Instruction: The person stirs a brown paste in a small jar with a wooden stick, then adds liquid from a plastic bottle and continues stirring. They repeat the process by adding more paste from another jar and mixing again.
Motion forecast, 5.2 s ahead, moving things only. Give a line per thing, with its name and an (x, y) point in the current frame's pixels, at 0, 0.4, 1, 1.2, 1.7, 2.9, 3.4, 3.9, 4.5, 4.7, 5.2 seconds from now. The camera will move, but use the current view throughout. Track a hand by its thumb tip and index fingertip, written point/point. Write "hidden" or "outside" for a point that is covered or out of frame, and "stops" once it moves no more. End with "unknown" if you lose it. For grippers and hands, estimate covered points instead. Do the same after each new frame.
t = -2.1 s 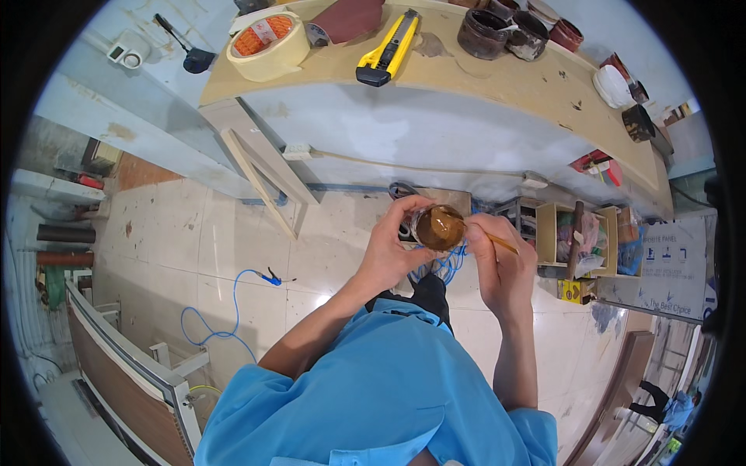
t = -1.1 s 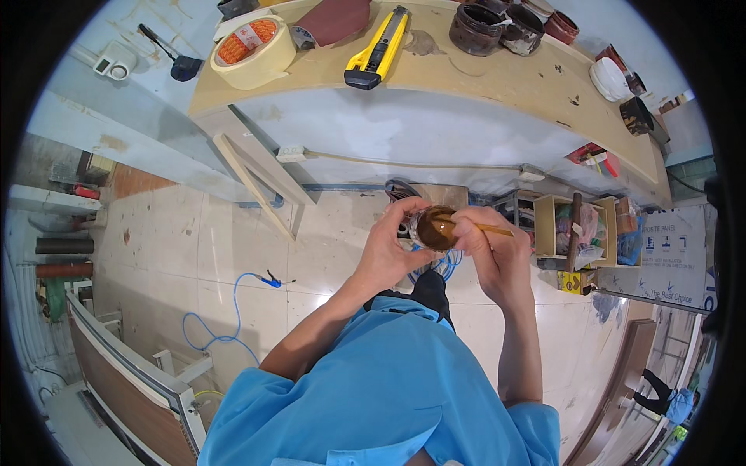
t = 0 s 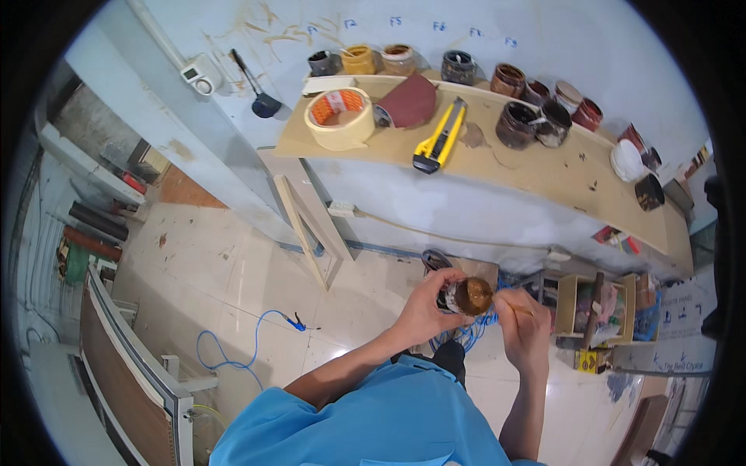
paint-smeared jar of light brown paste: (467, 296) (466, 293) (468, 293) (468, 292) (530, 265) (587, 170) (589, 162) stops
wooden stirring stick: (505, 306) (505, 306) (509, 298) (508, 300) (588, 272) (632, 164) stops
small jar of dark brown paste: (535, 92) (535, 92) (535, 92) (535, 92) (535, 92) (535, 92) (535, 92) (532, 98) (573, 77) (585, 96) (568, 161)
left hand: (467, 320)/(464, 275) (467, 317)/(462, 272) (468, 316)/(462, 271) (469, 317)/(463, 270) (514, 298)/(511, 239) (580, 205)/(557, 155) (580, 205)/(560, 154) (565, 219)/(549, 167) (567, 208)/(550, 158) (568, 196)/(547, 137) (565, 196)/(553, 138)
right hand: (496, 304)/(494, 301) (491, 305)/(491, 301) (502, 295)/(500, 291) (495, 302)/(491, 297) (576, 272)/(567, 270) (604, 215)/(608, 213) (599, 87)/(590, 65) (547, 112)/(527, 89) (589, 94)/(573, 68) (602, 118)/(587, 85) (588, 181)/(585, 144)

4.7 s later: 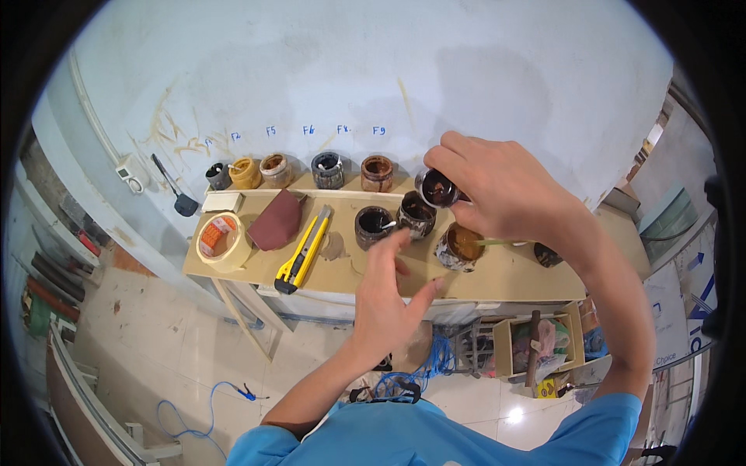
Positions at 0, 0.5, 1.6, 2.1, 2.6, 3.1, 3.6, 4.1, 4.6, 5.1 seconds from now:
small jar of dark brown paste: (437, 186) (421, 260) (414, 275) (418, 272) (419, 272) (417, 276) (422, 310) (472, 374) (553, 449) outside
left hand: (435, 286)/(406, 234) (431, 287)/(411, 235) (424, 289)/(406, 249) (427, 290)/(407, 252) (424, 290)/(407, 254) (425, 293)/(408, 256) (429, 326)/(413, 289) (472, 391)/(480, 357) (546, 464)/(562, 442) outside
right hand: (467, 200)/(444, 170) (442, 278)/(433, 244) (446, 291)/(447, 257) (511, 249)/(507, 240) (511, 232)/(497, 225) (503, 229)/(493, 224) (486, 261)/(498, 243) (482, 399)/(489, 393) outside outside

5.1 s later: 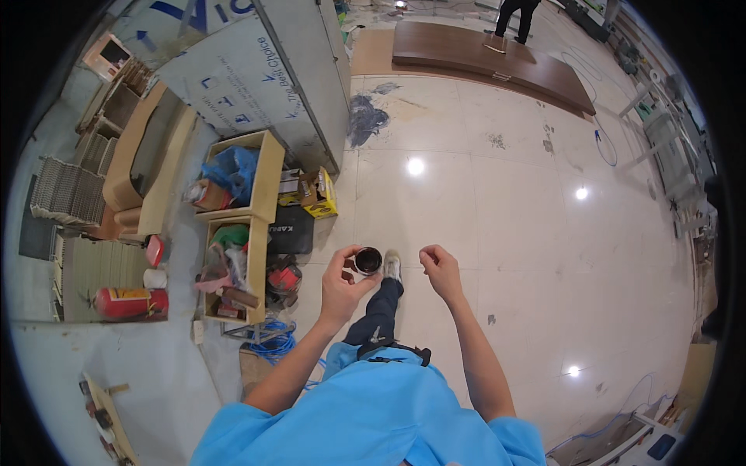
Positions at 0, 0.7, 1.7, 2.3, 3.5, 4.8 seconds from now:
small jar of dark brown paste: (365, 262) (423, 68) outside outside outside outside
clear plastic bottle: hidden hidden (308, 5) (308, 5) (308, 5) outside
left hand: (378, 276)/(364, 249) (435, 75)/(422, 66) outside outside outside outside
right hand: (423, 254)/(423, 254) (494, 225)/(495, 231) (441, 91)/(444, 97) outside (347, 19)/(345, 22) outside

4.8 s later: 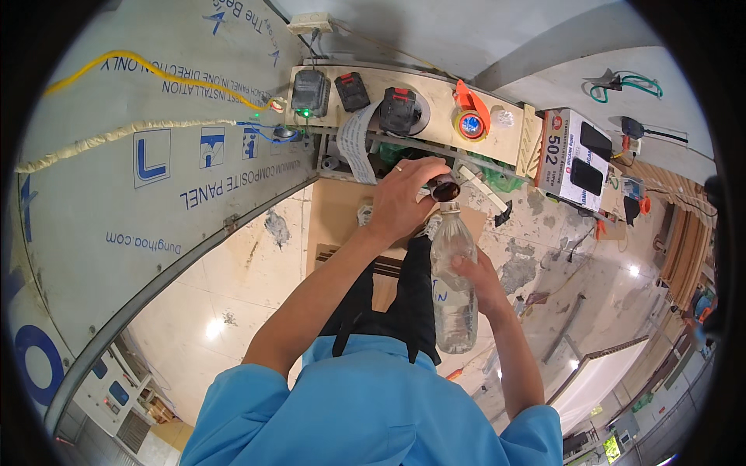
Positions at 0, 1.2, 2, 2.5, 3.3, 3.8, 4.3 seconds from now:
small jar of dark brown paste: (442, 189) (423, 208) (406, 205) (422, 196) stops
clear plastic bottle: (453, 280) (440, 296) (441, 296) (467, 277) (474, 273) (473, 275) (464, 265)
left hand: (437, 194)/(445, 167) (417, 217)/(425, 193) (402, 219)/(404, 188) (419, 211)/(419, 180) stops
right hand: (453, 259)/(443, 244) (441, 258)/(426, 266) (432, 251)/(418, 264) (454, 239)/(443, 251) (460, 238)/(449, 249) (459, 239)/(447, 251) (447, 252)/(446, 230)

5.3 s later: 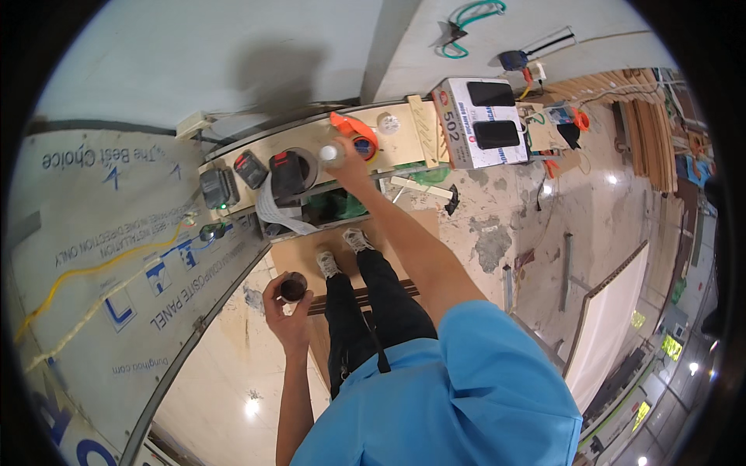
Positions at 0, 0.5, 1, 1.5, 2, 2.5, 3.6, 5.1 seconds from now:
small jar of dark brown paste: (291, 290) (242, 352) (212, 447) (157, 441) (135, 424) (93, 403) (47, 369) hidden
left hand: (309, 293)/(283, 276) (259, 354)/(230, 346) (215, 442)/(207, 449) (157, 436)/(157, 443) (133, 420)/(134, 424) (94, 402)/(92, 402) (48, 369)/(46, 368) unknown
right hand: (324, 170)/(334, 139) (349, 243)/(356, 242) (224, 350)/(228, 344) (180, 353)/(183, 348) (151, 351)/(154, 349) (127, 330)/(131, 329) unknown

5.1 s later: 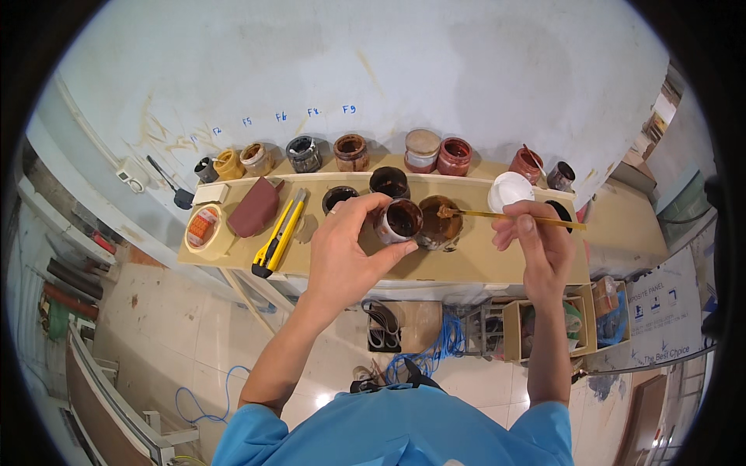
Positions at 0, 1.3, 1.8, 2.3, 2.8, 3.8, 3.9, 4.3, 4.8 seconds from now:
wooden stirring stick: (513, 218) (514, 206) (481, 208) (438, 283) (400, 302) (367, 356) (372, 358) (385, 376) (383, 388)
small jar of dark brown paste: (399, 220) (402, 215) (404, 220) (378, 278) (364, 317) (340, 368) (343, 370) (353, 366) (359, 371)
left hand: (405, 247)/(386, 202) (407, 240)/(387, 195) (410, 246)/(391, 200) (391, 301)/(368, 259) (380, 339)/(358, 300) (347, 385)/(334, 356) (351, 386)/(337, 356) (361, 383)/(348, 352) (360, 386)/(355, 359)
right hand: (522, 218)/(506, 208) (549, 201)/(531, 196) (490, 202)/(470, 202) (421, 286)/(410, 280) (380, 315)/(369, 308) (352, 357)/(351, 357) (358, 358)/(356, 358) (370, 376)/(363, 369) (371, 383)/(360, 375)

